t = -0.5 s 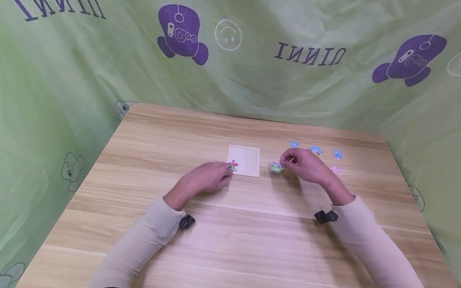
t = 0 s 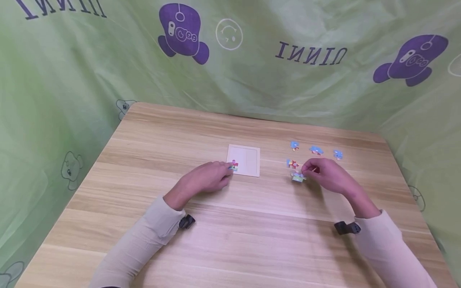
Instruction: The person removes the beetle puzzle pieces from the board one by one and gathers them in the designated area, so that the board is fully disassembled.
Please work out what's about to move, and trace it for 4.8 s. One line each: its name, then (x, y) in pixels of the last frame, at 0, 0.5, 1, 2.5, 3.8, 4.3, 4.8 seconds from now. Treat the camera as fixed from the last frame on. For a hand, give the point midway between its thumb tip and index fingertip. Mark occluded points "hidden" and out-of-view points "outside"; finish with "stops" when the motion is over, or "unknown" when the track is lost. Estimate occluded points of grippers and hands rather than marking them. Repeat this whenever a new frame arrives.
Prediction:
green and blue puzzle piece: (297, 177) (312, 182) (314, 183) hidden (315, 184) stops
right hand: (305, 174) (319, 180) (318, 181) (299, 181) (241, 164) (238, 167) (238, 167)

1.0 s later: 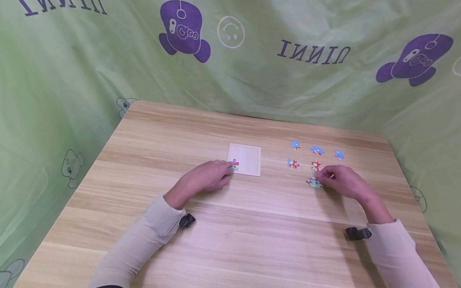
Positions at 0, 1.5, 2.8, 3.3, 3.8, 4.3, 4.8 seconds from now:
right hand: (320, 181) (300, 181) (242, 164) (239, 166) (239, 166) (238, 163) (238, 161)

